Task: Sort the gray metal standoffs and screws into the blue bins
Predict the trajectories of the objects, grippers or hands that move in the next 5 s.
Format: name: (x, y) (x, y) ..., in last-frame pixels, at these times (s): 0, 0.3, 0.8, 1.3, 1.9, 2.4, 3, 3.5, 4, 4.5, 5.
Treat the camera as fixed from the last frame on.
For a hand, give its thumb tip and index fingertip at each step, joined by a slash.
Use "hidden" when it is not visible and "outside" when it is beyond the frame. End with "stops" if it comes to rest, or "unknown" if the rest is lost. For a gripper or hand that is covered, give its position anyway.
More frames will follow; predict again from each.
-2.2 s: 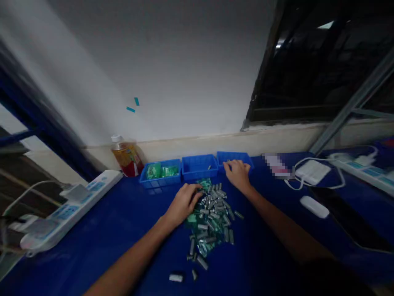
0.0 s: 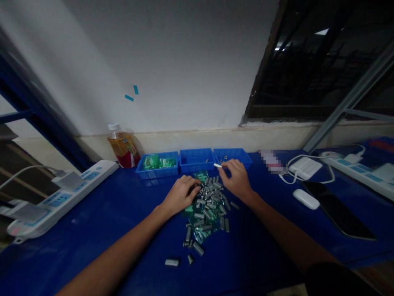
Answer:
slim silver metal standoff: (217, 166) (232, 160) hidden hidden hidden hidden hidden hidden (205, 155) hidden hidden
left hand: (199, 188)/(202, 186) (199, 193)/(201, 191) (199, 186)/(198, 187) (196, 184)/(199, 186) (198, 188)/(199, 186) (200, 188)/(201, 187) (201, 188)/(201, 192) (201, 189)/(201, 192) (202, 192)/(200, 192) (195, 184)/(196, 186) (201, 192)/(196, 191)
right hand: (220, 169)/(220, 169) (232, 161)/(233, 161) (217, 173)/(216, 168) (203, 187)/(203, 189) (204, 186)/(204, 186) (206, 184)/(207, 184) (225, 164)/(224, 164) (224, 158)/(225, 159) (209, 157)/(211, 157) (197, 168)/(196, 167) (202, 193)/(200, 193)

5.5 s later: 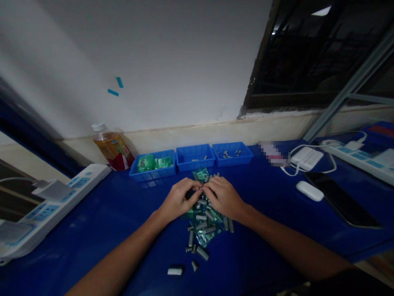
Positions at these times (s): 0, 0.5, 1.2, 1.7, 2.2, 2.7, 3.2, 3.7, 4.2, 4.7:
slim silver metal standoff: hidden hidden hidden hidden hidden hidden hidden (220, 151) (189, 160) (190, 157)
small metal screw: hidden hidden hidden hidden hidden hidden hidden hidden (190, 178) (195, 185)
left hand: (200, 192)/(202, 189) (200, 189)/(202, 189) (197, 192)/(200, 193) (194, 192)/(200, 192) (194, 192)/(200, 192) (194, 192)/(200, 192) (194, 192)/(200, 191) (194, 192)/(200, 190) (189, 181)/(190, 176) (195, 183)/(193, 180)
right hand: (205, 189)/(205, 194) (205, 187)/(204, 188) (235, 168)/(234, 167) (231, 171)/(227, 164) (227, 170)/(225, 165) (228, 166)/(225, 164) (217, 150)/(221, 163) (223, 156)/(223, 156) (188, 165)/(187, 162) (199, 187)/(199, 185)

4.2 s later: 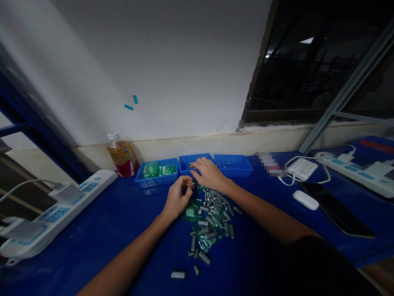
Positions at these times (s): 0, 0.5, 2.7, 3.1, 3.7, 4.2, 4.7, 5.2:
small metal screw: (192, 184) (198, 190) hidden hidden hidden hidden hidden hidden
left hand: (191, 186)/(192, 182) (197, 188)/(196, 186) (204, 195)/(204, 198) (195, 200)/(197, 195) (193, 204)/(197, 203) (205, 204)/(205, 195) (205, 194)/(203, 199) (200, 209)/(203, 205)
right hand: (191, 171)/(190, 169) (201, 192)/(200, 191) unknown

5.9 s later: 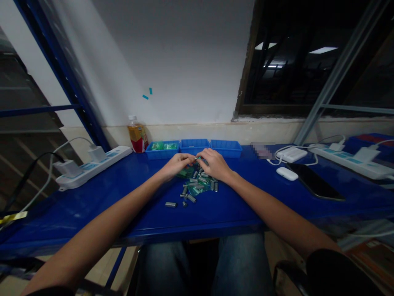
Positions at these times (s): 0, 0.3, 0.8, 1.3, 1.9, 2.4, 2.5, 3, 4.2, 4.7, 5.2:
small green plastic bag: (187, 173) (187, 173) (187, 173) (187, 173) (187, 173) (187, 173) (187, 173) hidden (185, 170) (183, 157) (199, 153)
left hand: (194, 159)/(197, 163) (197, 163)/(198, 158) (196, 160)/(195, 167) (194, 172)/(192, 173) (195, 148)/(193, 146) (195, 148)/(196, 145) (194, 153)/(196, 152) (201, 166)/(200, 162) (186, 176)/(186, 167) (180, 158)/(184, 158) (196, 159)/(197, 159)
right hand: (198, 161)/(196, 159) (199, 158)/(200, 164) (198, 159)/(198, 159) (223, 147)/(226, 149) (224, 144)/(225, 149) (211, 152)/(212, 151) (208, 159)/(208, 158) (202, 156)/(202, 157) (200, 143)/(201, 144) (199, 144)/(201, 144) (203, 153)/(202, 152)

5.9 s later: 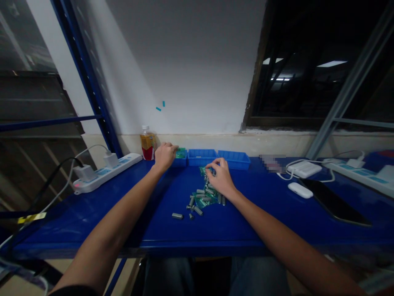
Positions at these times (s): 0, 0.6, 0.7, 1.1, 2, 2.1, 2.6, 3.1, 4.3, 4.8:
gray metal standoff: (177, 215) (177, 215) (177, 215) (177, 215) (201, 169) (199, 167) (203, 170) (203, 168) (208, 158) hidden
left hand: (177, 150)/(179, 149) (181, 155)/(178, 158) (180, 156)/(178, 156) (187, 173)/(182, 175) (201, 169)/(203, 169) (200, 168)/(201, 169) (201, 170)/(204, 165) (202, 172)/(203, 168) (203, 173)/(199, 170) (195, 168)/(195, 166)
right hand: (208, 169)/(205, 169) (206, 171)/(205, 173) (206, 172)/(205, 173) (208, 170)/(208, 172) (212, 169)/(211, 167) (207, 173)/(206, 169) (205, 174)/(204, 170) (206, 169)/(205, 171) (209, 159)/(210, 159) (205, 155)/(206, 164)

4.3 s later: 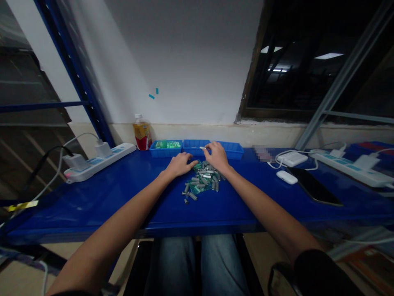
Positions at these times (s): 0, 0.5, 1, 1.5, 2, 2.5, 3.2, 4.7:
small green plastic bag: (198, 166) (193, 153) (195, 151) (173, 142) (178, 142) (170, 144) stops
small green plastic bag: (196, 189) (196, 189) (196, 189) (196, 189) (196, 189) (195, 186) (191, 177) (193, 151)
left hand: (197, 162)/(194, 159) (190, 157)/(189, 155) (193, 147)/(195, 155) (171, 139)/(172, 137) (179, 146)/(180, 144) (192, 186)/(189, 182) (189, 172)/(184, 174) (191, 158)/(193, 157)
right hand: (203, 149)/(204, 149) (199, 145)/(201, 153) (200, 153)/(196, 151) (201, 154)/(198, 150) (201, 154)/(199, 155) (197, 158)/(197, 160) (196, 161)/(195, 162) (198, 149)/(195, 155)

